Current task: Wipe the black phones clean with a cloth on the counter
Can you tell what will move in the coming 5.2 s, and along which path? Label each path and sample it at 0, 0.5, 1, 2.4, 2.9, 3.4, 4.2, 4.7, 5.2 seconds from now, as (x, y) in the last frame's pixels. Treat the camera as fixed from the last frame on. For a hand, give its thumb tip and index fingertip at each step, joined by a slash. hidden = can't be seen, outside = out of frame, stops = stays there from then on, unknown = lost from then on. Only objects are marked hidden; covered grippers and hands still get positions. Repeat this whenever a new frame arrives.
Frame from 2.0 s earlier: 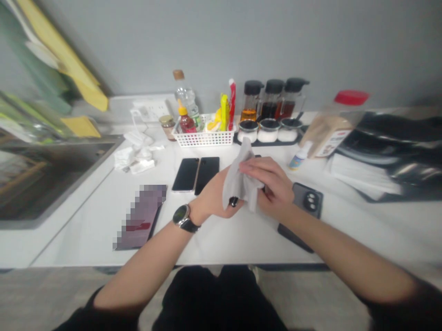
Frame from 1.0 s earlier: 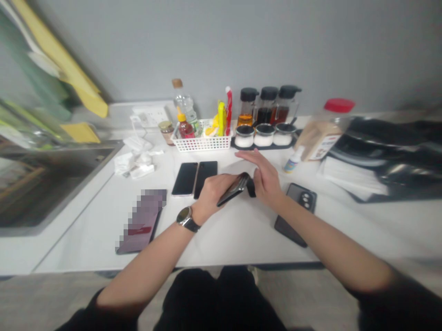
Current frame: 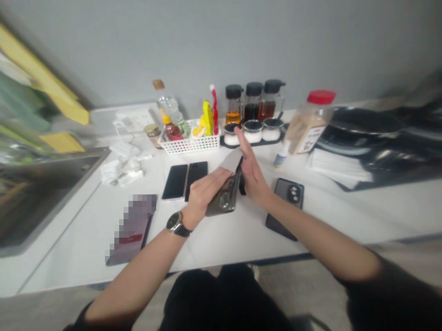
white wiping cloth: (231, 163) (220, 154) (249, 138) (220, 147) (219, 147) (221, 158) (218, 158) (223, 162) (215, 172)
black phone with grey back: (227, 192) (234, 169) (234, 166) hidden (225, 182) (227, 184) (225, 183) (226, 186) (217, 170)
left hand: (225, 186)/(233, 173) (222, 170)/(213, 141) (240, 183)/(241, 185) unknown
right hand: (244, 161)/(234, 132) (241, 149)/(240, 154) (250, 144)/(243, 142) (225, 190)/(212, 157) (221, 182)/(211, 159) (223, 202)/(216, 167) (223, 186)/(210, 164) (223, 203)/(210, 165) (219, 216)/(206, 171)

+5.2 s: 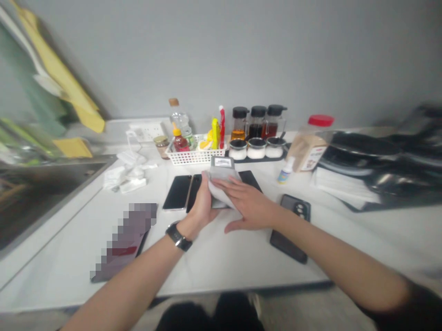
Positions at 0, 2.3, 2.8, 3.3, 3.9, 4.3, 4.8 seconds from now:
white wiping cloth: (221, 183) (219, 188) (215, 207) (210, 202) (227, 183) stops
black phone with grey back: (222, 182) (227, 204) (218, 182) (211, 176) (226, 207) (222, 197) (225, 207)
left hand: (209, 171)/(232, 174) (217, 178)/(231, 172) (209, 170)/(235, 175) (200, 167)/(225, 167) (217, 176)/(228, 168) (209, 171)/(226, 167) (220, 176)/(230, 167)
right hand: (223, 230)/(213, 181) (220, 218)/(212, 190) (222, 237)/(207, 199) (222, 229)/(207, 198) (226, 209)/(219, 173) (227, 209)/(216, 184) (227, 205)/(219, 176)

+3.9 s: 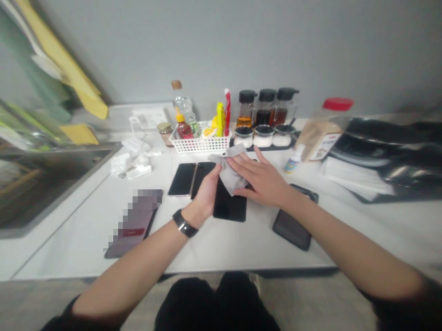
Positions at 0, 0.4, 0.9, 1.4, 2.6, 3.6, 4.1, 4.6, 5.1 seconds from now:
white wiping cloth: (231, 170) (229, 172) (231, 173) (230, 171) (227, 174) (231, 175) (228, 181) (221, 190) (212, 184)
black phone with grey back: (230, 195) (226, 185) (229, 194) (230, 196) (225, 185) (230, 194) (231, 198) (226, 179) (219, 168)
left hand: (222, 163)/(233, 156) (213, 158)/(231, 155) (224, 163)/(235, 155) (223, 164)/(234, 156) (212, 159)/(230, 155) (219, 162)/(231, 156) (220, 166)/(233, 160) (216, 163)/(234, 160) (208, 158)/(229, 155)
right hand: (230, 196)/(224, 160) (231, 196)/(221, 171) (231, 193)/(224, 163) (230, 193)/(223, 164) (229, 195)/(220, 170) (230, 198)/(222, 164) (229, 209)/(219, 173) (228, 220)/(214, 182) (225, 236)/(209, 195)

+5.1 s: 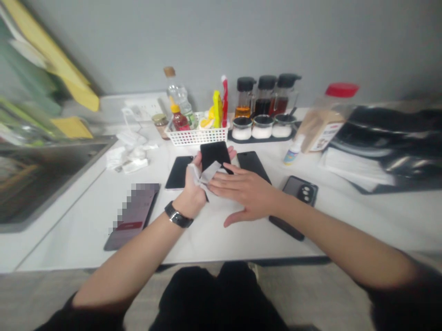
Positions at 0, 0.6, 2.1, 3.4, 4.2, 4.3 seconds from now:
white wiping cloth: (208, 177) (216, 176) (227, 186) (227, 209) stops
black phone with grey back: (215, 160) (223, 184) hidden (311, 216) (296, 211) (295, 212)
black phone case: (295, 206) (295, 206) (295, 206) (295, 206) (304, 220) (303, 221)
left hand: (204, 150)/(225, 147) (216, 160)/(233, 157) unknown
right hand: (220, 229)/(204, 188) (218, 213)/(209, 171) (221, 242)/(220, 180) (324, 249)/(326, 240) (301, 240)/(285, 221) (294, 241)/(284, 219)

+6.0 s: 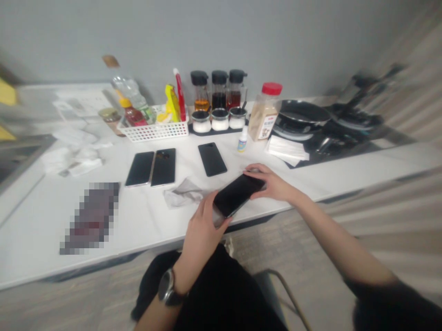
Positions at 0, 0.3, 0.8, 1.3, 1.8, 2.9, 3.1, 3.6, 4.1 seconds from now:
white wiping cloth: (184, 195) (184, 195) (184, 195) (184, 195) (184, 195) (184, 195) (180, 197) (217, 196) (213, 206)
black phone with grey back: (238, 194) (240, 194) (239, 194) (240, 196) (239, 195) (227, 209) (227, 208) (233, 204) (232, 203)
left hand: (227, 215)/(218, 192) (225, 216)/(223, 195) (226, 215)/(229, 197) (229, 218)/(229, 200) (228, 213)/(230, 198) (220, 223)/(217, 205) (219, 224)/(215, 206) (220, 225)/(208, 194) (217, 224)/(205, 192)
right hand: (249, 198)/(242, 174) (254, 194)/(246, 164) (255, 199)/(244, 175) (255, 199)/(244, 175) (252, 196)/(242, 176) (196, 188)/(179, 190) (192, 191)/(190, 194) (218, 238)/(214, 201) (212, 249)/(212, 204)

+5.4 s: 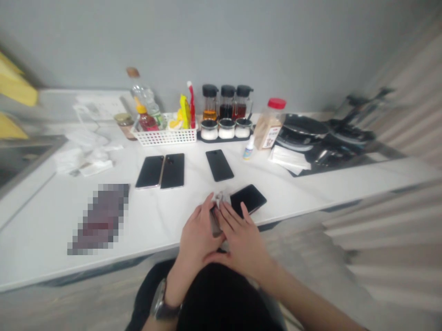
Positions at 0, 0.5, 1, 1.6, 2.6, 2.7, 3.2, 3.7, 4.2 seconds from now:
white wiping cloth: (221, 206) (222, 212) (222, 209) (229, 220) (244, 214) (249, 207) (248, 206) (248, 202) (251, 202)
right hand: (208, 250)/(218, 208) (210, 256)/(217, 215) (212, 250)/(219, 211) (225, 244)/(231, 209) (231, 237)/(237, 206) (233, 227)/(242, 198) (234, 230)/(243, 199) (230, 221)/(244, 194) (234, 221)/(249, 193)

